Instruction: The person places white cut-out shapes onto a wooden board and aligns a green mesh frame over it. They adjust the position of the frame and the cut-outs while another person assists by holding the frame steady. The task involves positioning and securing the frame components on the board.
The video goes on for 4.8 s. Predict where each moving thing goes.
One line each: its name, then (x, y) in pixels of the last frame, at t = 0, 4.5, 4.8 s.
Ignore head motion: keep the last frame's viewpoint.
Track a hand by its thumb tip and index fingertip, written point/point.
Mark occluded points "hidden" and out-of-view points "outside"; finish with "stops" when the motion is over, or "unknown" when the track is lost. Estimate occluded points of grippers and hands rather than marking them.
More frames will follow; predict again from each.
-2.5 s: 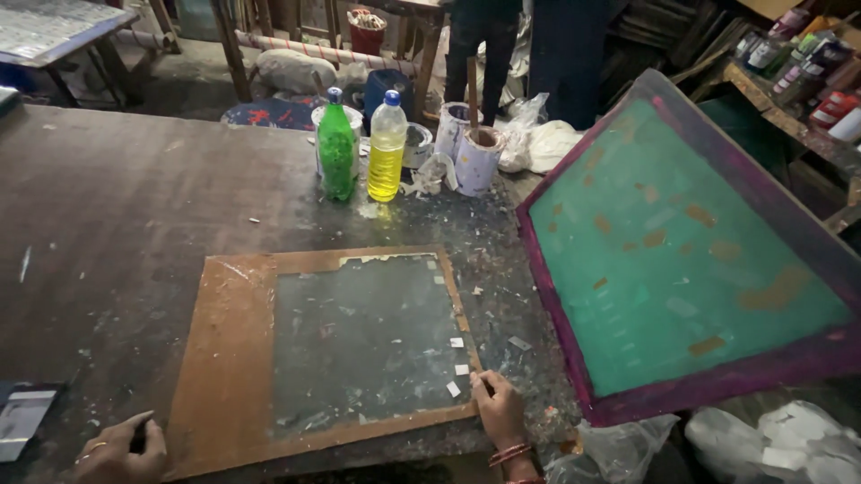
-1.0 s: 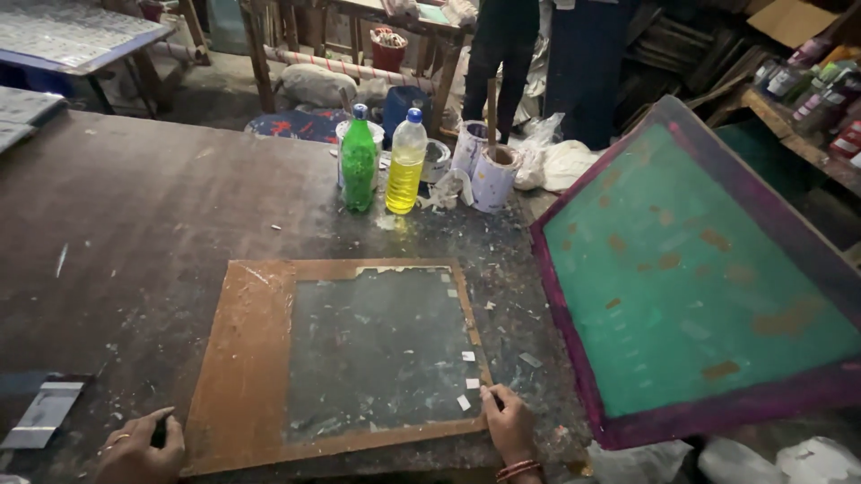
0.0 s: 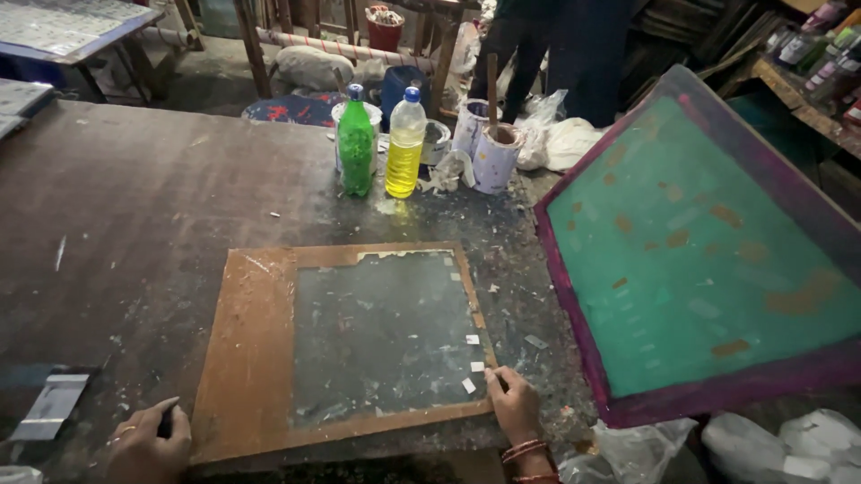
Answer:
left hand: (176, 411)/(172, 401) (183, 394)/(180, 387) (186, 391)/(184, 383)
right hand: (489, 371)/(493, 377) (499, 353)/(500, 351) (491, 351)/(494, 355)

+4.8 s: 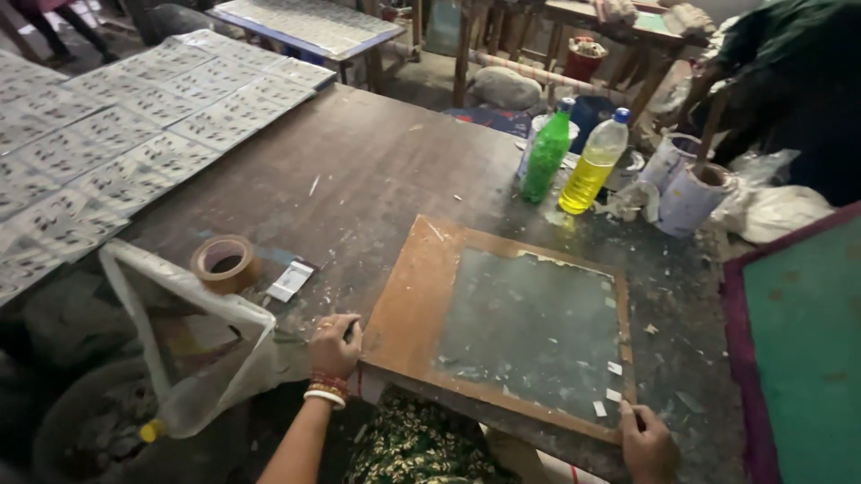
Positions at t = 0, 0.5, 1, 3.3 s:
left hand: (356, 325)/(356, 317) (350, 328)/(352, 320) (351, 328)/(352, 321) (331, 313)/(332, 305)

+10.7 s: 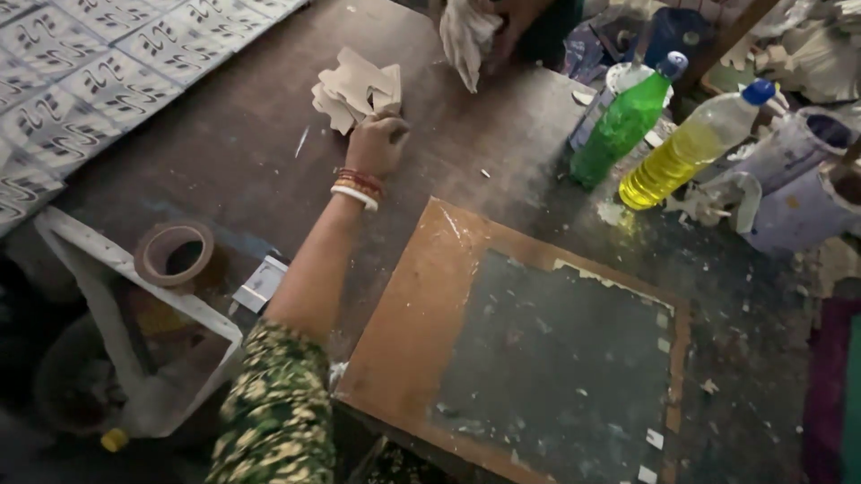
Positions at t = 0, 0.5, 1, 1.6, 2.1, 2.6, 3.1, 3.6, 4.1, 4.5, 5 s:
white cut-out shape: (385, 98) (386, 104) (434, 261) (440, 304) (506, 368) (568, 422) (597, 416) (614, 437) (611, 434) (620, 442) (607, 444)
left hand: (404, 137)/(403, 129) (377, 150)/(381, 141) (386, 221)/(389, 227) (431, 312)/(435, 293) (497, 390)/(505, 366) (565, 459)/(575, 428) (606, 449)/(614, 437) (623, 483)/(636, 475) outside/(640, 483) (627, 477)/(641, 472) outside

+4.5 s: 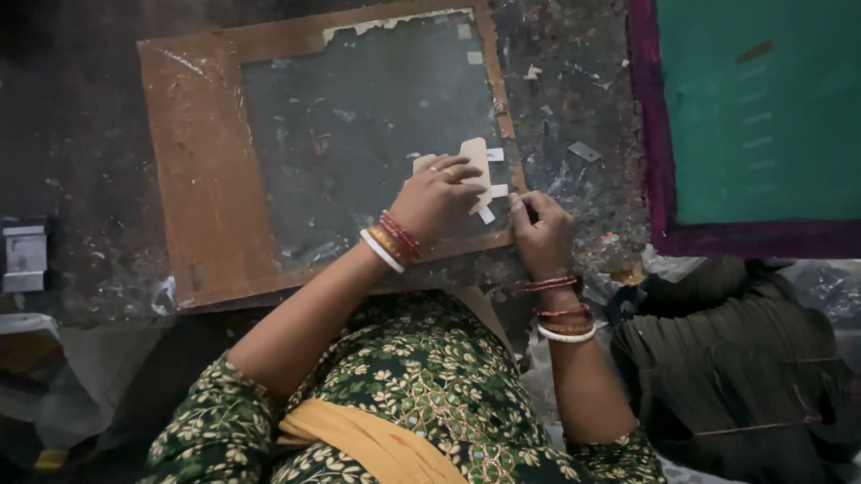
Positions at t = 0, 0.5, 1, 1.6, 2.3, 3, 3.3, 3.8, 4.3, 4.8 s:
green mesh screen frame: (753, 110) (753, 110) (753, 110) (529, 109) (496, 102) (512, 100) (508, 103) (508, 104) stops
wooden board with grey panel: (334, 145) (334, 145) (334, 145) (334, 145) (334, 145) (291, 120) (291, 116) (293, 122) (312, 135) (316, 138)
left hand: (471, 202)/(481, 190) (464, 296)/(489, 283) (237, 242)/(234, 233) (255, 242)/(251, 230) (248, 234)/(245, 225) (324, 275)/(307, 239) (325, 272)/(308, 236) (303, 263)/(282, 217) (182, 39)/(157, 19) (183, 41)/(148, 10)
right hand: (514, 197)/(519, 203) (583, 226)/(587, 220) outside (501, 294)/(537, 248) (428, 286)/(424, 252) (429, 290)/(424, 257) (427, 291)/(424, 258) (431, 290)/(430, 260) (426, 294)/(427, 263) (430, 297)/(426, 271)

